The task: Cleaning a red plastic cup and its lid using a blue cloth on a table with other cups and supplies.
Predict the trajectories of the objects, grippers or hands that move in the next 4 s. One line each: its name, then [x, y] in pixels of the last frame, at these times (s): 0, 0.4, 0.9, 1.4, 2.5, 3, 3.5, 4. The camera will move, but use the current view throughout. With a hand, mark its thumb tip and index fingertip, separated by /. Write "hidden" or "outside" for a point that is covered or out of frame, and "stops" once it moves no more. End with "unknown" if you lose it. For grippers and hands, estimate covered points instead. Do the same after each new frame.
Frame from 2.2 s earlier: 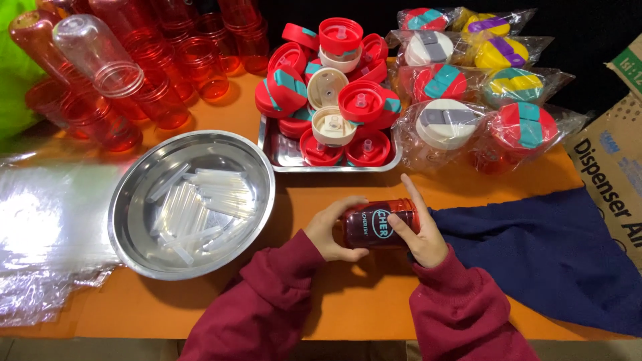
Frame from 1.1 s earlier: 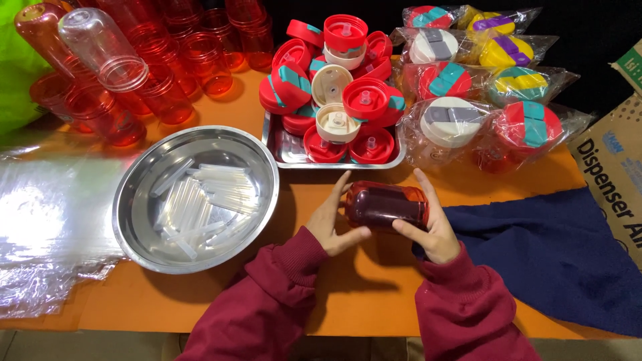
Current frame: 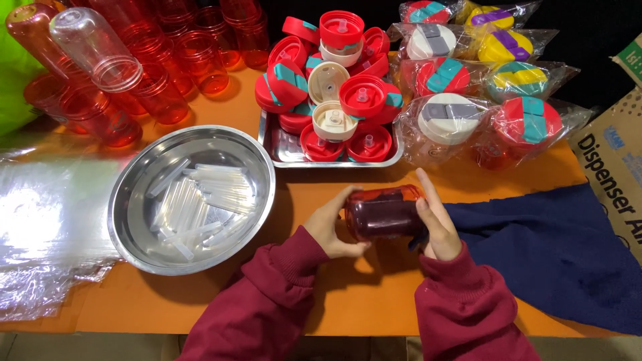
translucent red plastic cup with logo: [384, 213] [379, 203] [384, 219] [383, 209] [385, 210] [387, 214] [382, 212] [375, 201]
left hand: [369, 249]/[363, 187] [361, 218]/[351, 173] [372, 252]/[372, 193] [360, 221]/[353, 182] [375, 250]/[359, 179] [371, 245]/[369, 190] [368, 235]/[353, 185] [364, 220]/[338, 168]
right hand: [424, 199]/[426, 170] [393, 225]/[419, 169] [408, 204]/[420, 171] [395, 224]/[416, 171] [400, 216]/[420, 171] [414, 202]/[422, 174] [395, 224]/[416, 171] [385, 226]/[411, 165]

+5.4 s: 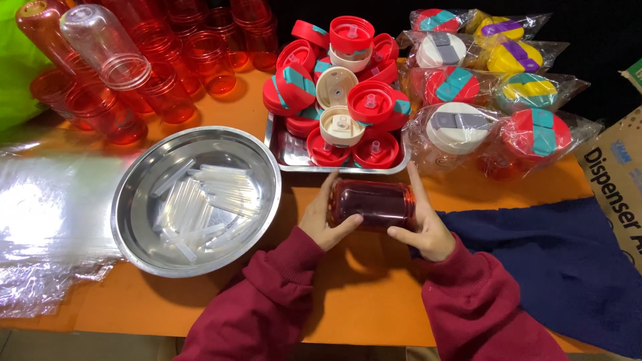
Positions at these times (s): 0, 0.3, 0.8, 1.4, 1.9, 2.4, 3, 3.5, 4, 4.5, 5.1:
translucent red plastic cup with logo: [373, 206] [382, 212] [384, 205] [385, 202] [379, 196] [385, 214] [386, 212] [382, 211] [384, 204] [381, 199] [381, 195]
left hand: [363, 219]/[338, 168] [366, 238]/[366, 197] [368, 233]/[352, 179] [366, 221]/[348, 176] [378, 247]/[342, 163] [372, 245]/[364, 185] [373, 243]/[366, 186] [372, 243]/[364, 187] [368, 223]/[341, 174] [367, 225]/[347, 172] [375, 243]/[349, 171]
right hand: [386, 230]/[410, 162] [399, 203]/[411, 166] [402, 213]/[426, 160] [398, 220]/[429, 158] [392, 221]/[422, 162] [407, 198]/[425, 161] [408, 197]/[423, 163] [405, 205]/[420, 162] [401, 224]/[432, 158] [390, 228]/[422, 163] [394, 221]/[428, 163]

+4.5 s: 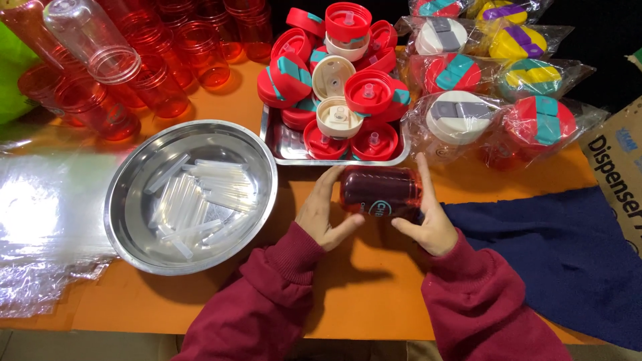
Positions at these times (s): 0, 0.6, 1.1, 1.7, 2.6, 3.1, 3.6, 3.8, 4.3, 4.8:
translucent red plastic cup with logo: [380, 193] [380, 189] [384, 207] [387, 199] [386, 208] [384, 201] [380, 198] [385, 206] [379, 203] [387, 217]
left hand: [366, 220]/[345, 166] [374, 239]/[347, 165] [373, 238]/[373, 191] [369, 234]/[352, 172] [371, 240]/[369, 194] [370, 233]/[357, 176] [362, 212]/[339, 163] [371, 232]/[355, 179] [372, 228]/[354, 174] [384, 256]/[372, 188]
right hand: [389, 222]/[422, 155] [394, 215]/[428, 156] [417, 189]/[430, 155] [416, 208]/[433, 149] [415, 191]/[420, 159] [403, 214]/[417, 156] [391, 223]/[412, 156] [399, 215]/[415, 158] [387, 229]/[402, 162] [402, 201]/[410, 162]

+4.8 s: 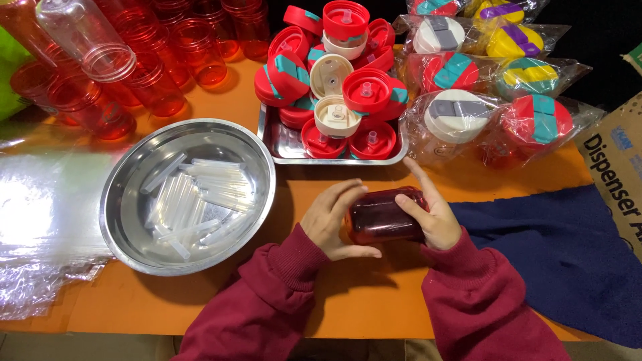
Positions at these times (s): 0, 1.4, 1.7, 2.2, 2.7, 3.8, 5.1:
translucent red plastic cup with logo: [385, 216] [384, 216] [378, 198] [384, 216] [377, 204] [318, 176] hidden
dark blue cloth: [549, 253] [547, 252] [547, 253] [548, 253] [549, 254] [545, 243] [563, 243]
red lid with teal flap: [367, 90] [367, 90] [367, 90] [367, 90] [367, 90] [367, 90] [370, 76]
left hand: [382, 255]/[369, 187] [374, 259]/[358, 175] [365, 225]/[348, 171] [377, 261]/[360, 176] [363, 240]/[358, 179] [332, 205]/[286, 156] [366, 92]/[359, 81]
right hand: [399, 200]/[407, 161] [408, 191]/[414, 158] [387, 220]/[403, 155] [399, 196]/[406, 158] [390, 230]/[402, 159] [441, 190]/[448, 169] [513, 178]/[511, 161]

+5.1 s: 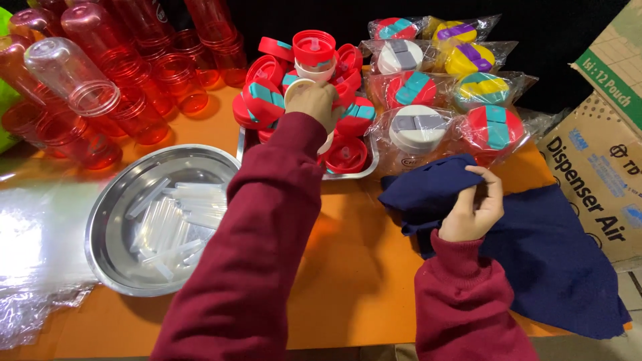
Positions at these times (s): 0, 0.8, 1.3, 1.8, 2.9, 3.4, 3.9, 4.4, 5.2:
dark blue cloth: [522, 241] [488, 240] [480, 238] [476, 238] [473, 238] [472, 235] [480, 238] [480, 234] [474, 232]
red lid with teal flap: [341, 96] [365, 221] [356, 219] [363, 215] [337, 202] [334, 197] [350, 206] [346, 205] [353, 217]
left hand: [340, 111]/[333, 101] [362, 225]/[369, 216] [352, 221]/[364, 214] [352, 224]/[361, 214] [317, 192]/[340, 194] [308, 186]/[326, 189] [319, 190]/[338, 196] [312, 199]/[330, 197] [336, 206]/[351, 207]
right hand: [473, 183]/[470, 168] [393, 225]/[374, 187] [365, 233]/[355, 209] [387, 219]/[378, 194] [361, 234]/[357, 195] [358, 231]/[357, 189] [387, 205]/[386, 205] [374, 219]/[387, 230] [365, 223]/[371, 184]

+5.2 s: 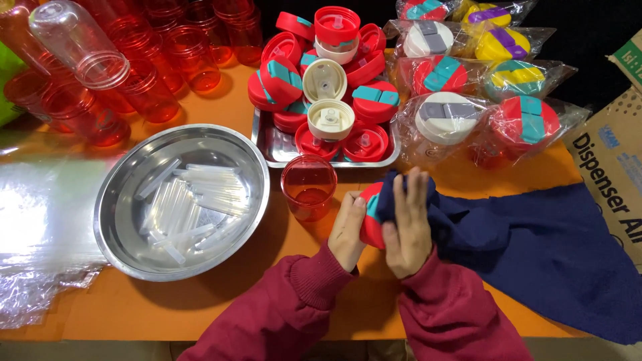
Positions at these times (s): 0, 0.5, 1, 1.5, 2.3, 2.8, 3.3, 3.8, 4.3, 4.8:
red lid with teal flap: [376, 214] [373, 220] [383, 210] [369, 211] [370, 191] [376, 200] [375, 193] [392, 213] [386, 213] [370, 197]
left hand: [356, 200]/[371, 202] [364, 206]/[375, 207] [351, 207]/[366, 203] [355, 201]/[374, 199] [354, 191]/[370, 171] [351, 186]/[378, 180] [364, 201]/[384, 214] [404, 238]/[408, 204] [410, 250]/[365, 173] [384, 208]/[357, 173]
right hand: [389, 220]/[397, 179] [389, 223]/[376, 192] [406, 218]/[402, 201] [362, 237]/[361, 207] [378, 240]/[367, 222] [412, 221]/[398, 184] [367, 240]/[359, 208] [419, 194]/[386, 190] [404, 205]/[398, 207] [361, 255]/[358, 218]

